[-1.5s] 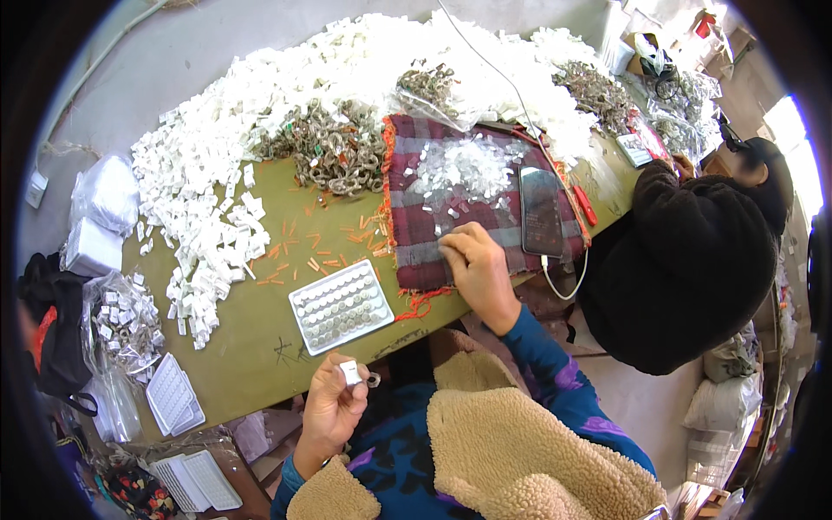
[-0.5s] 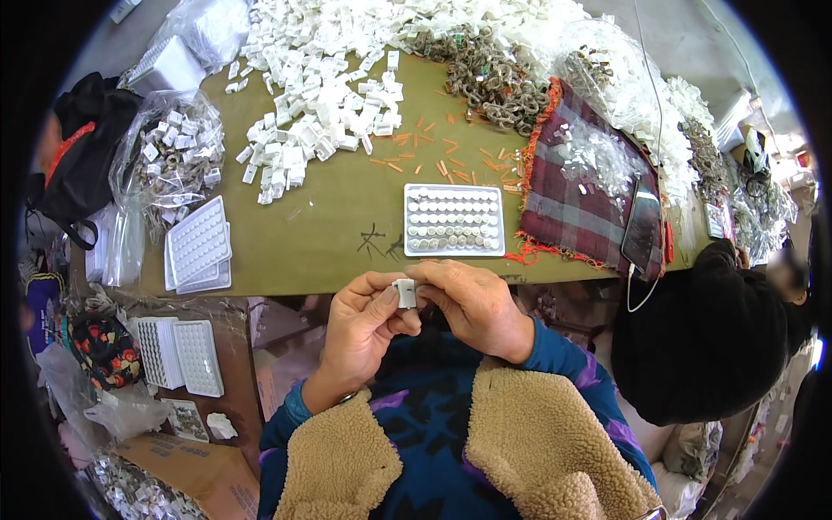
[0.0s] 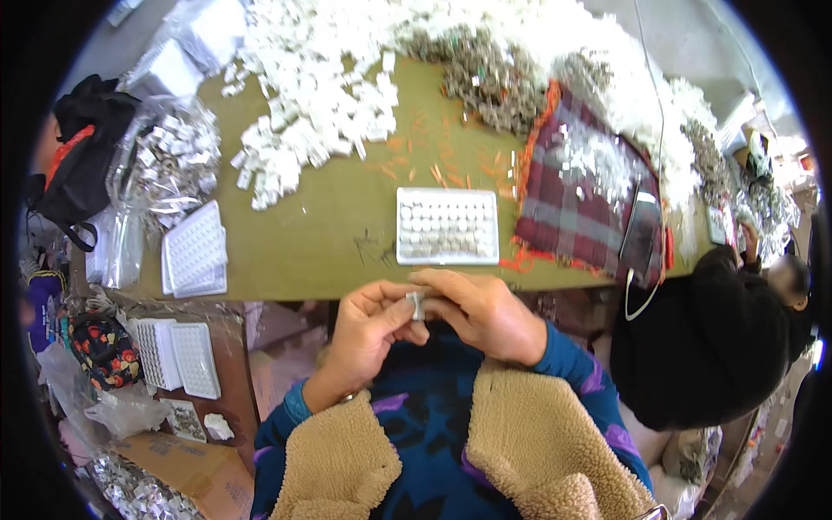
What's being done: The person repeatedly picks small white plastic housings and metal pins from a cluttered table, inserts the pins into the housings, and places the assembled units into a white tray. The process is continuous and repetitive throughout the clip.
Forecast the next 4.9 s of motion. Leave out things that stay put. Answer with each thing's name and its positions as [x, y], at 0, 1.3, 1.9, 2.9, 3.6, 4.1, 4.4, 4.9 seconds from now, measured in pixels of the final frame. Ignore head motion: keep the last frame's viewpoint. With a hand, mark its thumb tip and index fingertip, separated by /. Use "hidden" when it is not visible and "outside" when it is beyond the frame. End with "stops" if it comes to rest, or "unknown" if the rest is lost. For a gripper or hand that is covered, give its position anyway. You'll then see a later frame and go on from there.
white plastic housing: [416, 305] [349, 255] [380, 278] [353, 280] [378, 298] [377, 293] [373, 302] [375, 302]
white plastic housing: hidden [379, 137] [388, 251] [374, 259] [399, 272] [396, 273] [396, 279] [398, 283]
coiled wire with small circuit board: hidden hidden hidden [394, 255] [411, 291] [427, 288] [410, 291] [408, 292]
left hand: [403, 299]/[415, 292] [343, 225]/[361, 223] [365, 260]/[388, 266] [375, 273]/[379, 254] [395, 288]/[404, 275] [393, 291]/[398, 272] [394, 297]/[401, 280] [392, 292]/[403, 283]
right hand: [436, 311]/[421, 287] [375, 140]/[394, 135] [424, 263]/[417, 246] [408, 267]/[398, 242] [422, 299]/[423, 287] [431, 294]/[430, 286] [414, 295]/[415, 298] [417, 287]/[413, 297]

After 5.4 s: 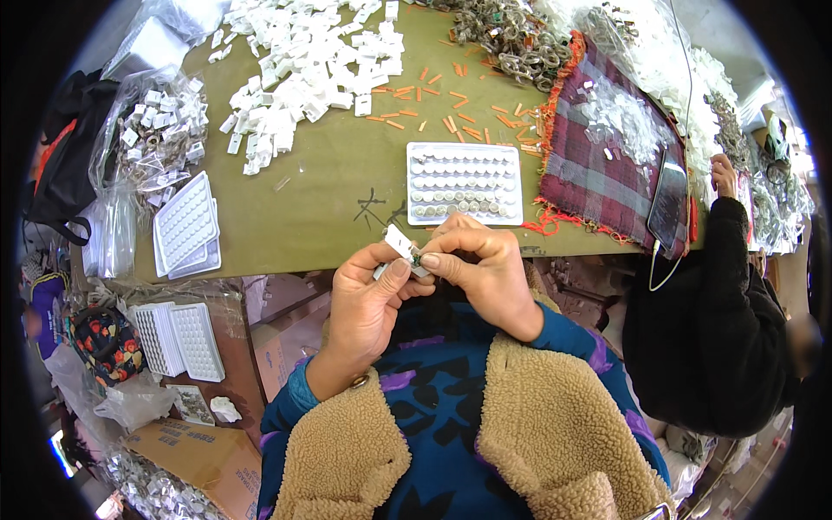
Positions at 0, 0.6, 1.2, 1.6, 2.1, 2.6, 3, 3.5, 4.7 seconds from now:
white plastic housing: [381, 272] [369, 274] [376, 275] [381, 275] [406, 274] [423, 260] [419, 252] [415, 272] [411, 273]
white plastic housing: [404, 248] [389, 256] [401, 281] [408, 254] [436, 253] [455, 243] [447, 232] [444, 245] [441, 243]
coiled wire with small circuit board: [417, 257] [425, 266] [431, 278] hidden hidden hidden hidden hidden hidden
left hand: [398, 259]/[410, 248] [404, 267]/[398, 248] [425, 290]/[410, 274] [396, 264]/[419, 245] [434, 273]/[441, 259] [449, 258]/[457, 245] [438, 248]/[452, 234] [432, 267]/[442, 248] [429, 266]/[443, 252]
right hand: [424, 262]/[423, 253] [444, 272]/[434, 258] [440, 282]/[445, 275] [449, 267]/[453, 256] [492, 234]/[496, 224] [503, 225]/[505, 205] [506, 233]/[499, 205] [462, 272]/[454, 259] [455, 272]/[449, 253]

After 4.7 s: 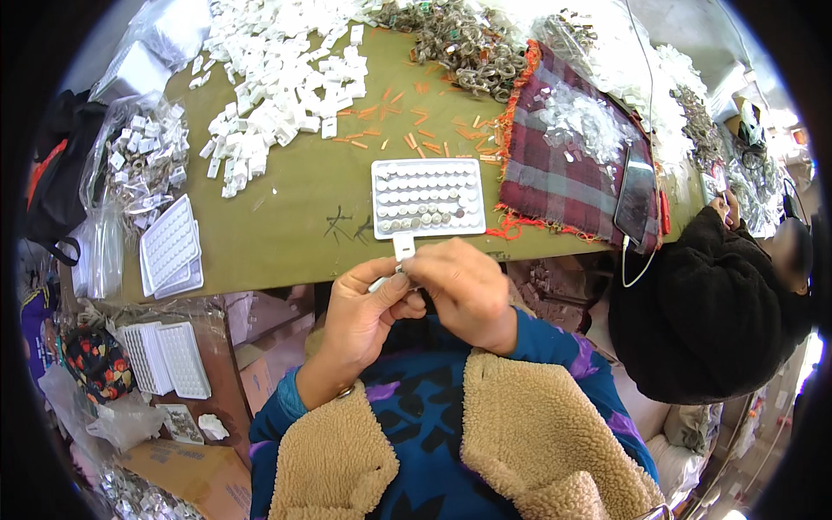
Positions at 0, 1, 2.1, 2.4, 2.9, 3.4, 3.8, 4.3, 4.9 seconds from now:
white plastic housing: [378, 283] [383, 270] [370, 295] hidden hidden hidden [373, 277] [375, 284] [364, 261]
white plastic housing: [404, 253] [407, 253] [395, 268] [395, 286] [425, 273] [443, 275] [403, 276] [407, 281] [393, 259]
heap of coiled wires: [464, 48] [464, 48] [464, 48] [464, 48] [464, 48] [464, 48] [464, 48] [464, 48] [450, 35]
left hand: [395, 276]/[408, 262] [403, 266]/[412, 249] [396, 293]/[404, 283] [377, 278]/[395, 280] [407, 253]/[421, 264] [431, 264]/[442, 258] [383, 267]/[401, 255] [396, 278]/[403, 269] [386, 255]/[392, 245]
right hand: [419, 280]/[410, 261] [446, 259]/[446, 241] [386, 278]/[394, 267] [403, 308]/[397, 275] [514, 233]/[524, 218] [560, 160]/[563, 162] [435, 278]/[406, 251] [420, 288]/[412, 262] [458, 60]/[488, 26]

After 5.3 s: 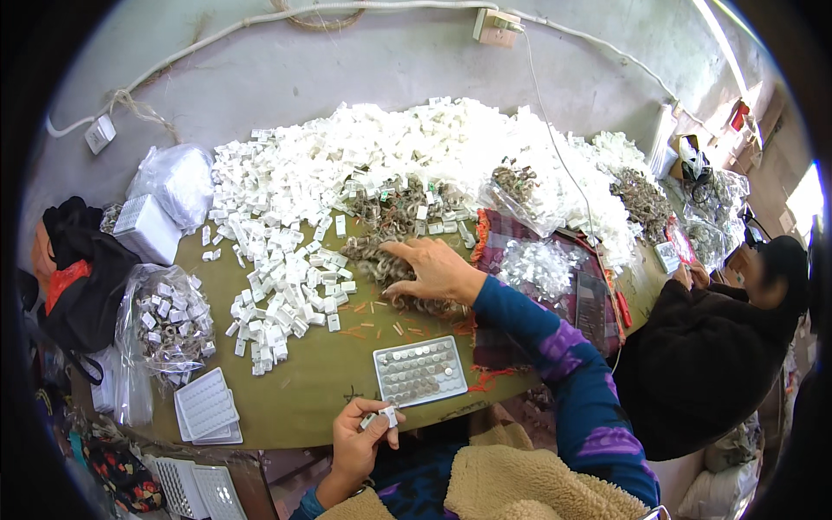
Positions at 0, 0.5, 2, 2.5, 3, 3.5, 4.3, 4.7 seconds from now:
white plastic housing: [389, 416] [393, 424] [350, 428] hidden hidden hidden hidden hidden
white plastic housing: hidden hidden hidden hidden hidden [316, 313] [362, 402] [356, 426]
coiled wire with small circuit board: hidden hidden [377, 399] [388, 433] [445, 402] [445, 405] [383, 414] [376, 433]
left hand: [384, 415]/[385, 407] [392, 429]/[393, 416] [366, 422]/[371, 415] [372, 435]/[379, 434] [348, 363]/[340, 364] [329, 316]/[319, 300] [359, 417]/[359, 403] [361, 435]/[359, 421]
right hand: [392, 284]/[391, 241] [381, 226]/[393, 203] [390, 389]/[383, 368] [400, 441]/[393, 433] [443, 405]/[444, 400] [447, 400]/[445, 395] [393, 419]/[390, 413] [383, 434]/[382, 428]

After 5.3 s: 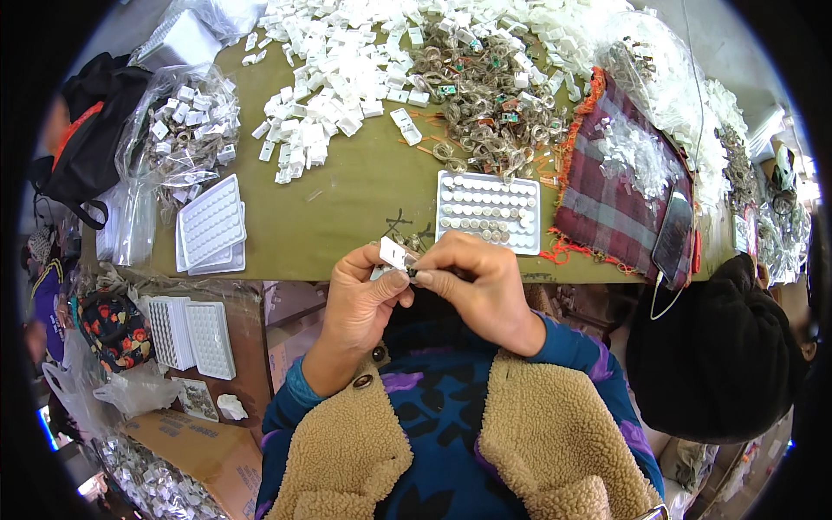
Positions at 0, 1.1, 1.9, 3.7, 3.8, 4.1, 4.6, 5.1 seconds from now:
white plastic housing: [397, 256] [397, 293] [431, 270] [438, 278] [438, 278] [437, 263] [442, 270] [439, 255]
coiled wire with small circuit board: [412, 272] [429, 289] hidden hidden hidden hidden hidden hidden
left hand: [398, 273]/[398, 257] [419, 300]/[400, 283] [430, 289]/[435, 280] [422, 290]/[436, 278] [421, 291]/[437, 279] [431, 286]/[440, 281] [439, 280]/[451, 272] [433, 276]/[441, 265]
right hand: [419, 278]/[416, 262] [437, 294]/[441, 288] [448, 296]/[456, 287] [460, 299]/[451, 278] [462, 297]/[454, 274] [459, 306]/[447, 279] [537, 227]/[533, 206] [454, 280]/[458, 262]

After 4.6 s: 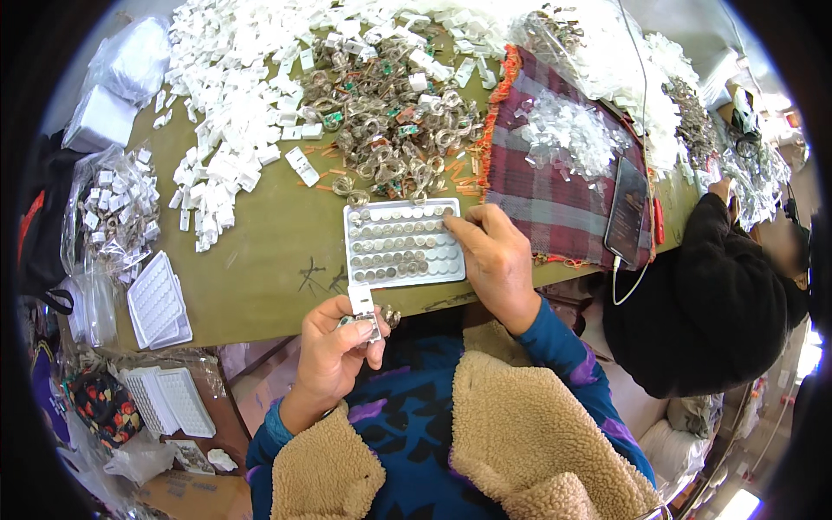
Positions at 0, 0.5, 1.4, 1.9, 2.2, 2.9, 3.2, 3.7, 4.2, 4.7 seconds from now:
white plastic housing: [364, 312] [357, 297] [352, 328] [373, 344] [398, 335] [400, 326] [358, 333] [363, 338] [330, 316] hidden
left hand: [361, 324]/[374, 311] [356, 320]/[364, 305] [361, 350]/[368, 337] [350, 332]/[383, 325] [378, 324]/[392, 322] [388, 326]/[396, 310] [339, 331]/[358, 314] [349, 337]/[364, 319] [350, 308]/[354, 293] [203, 177]/[211, 163]
right hand: [465, 239]/[454, 218] [377, 320]/[374, 303] [348, 332]/[350, 326] [390, 360]/[395, 351] [479, 296]/[485, 278] [526, 199]/[523, 198] [379, 331]/[380, 325] [378, 337]/[376, 331] [388, 312]/[385, 306] [419, 292]/[416, 286]

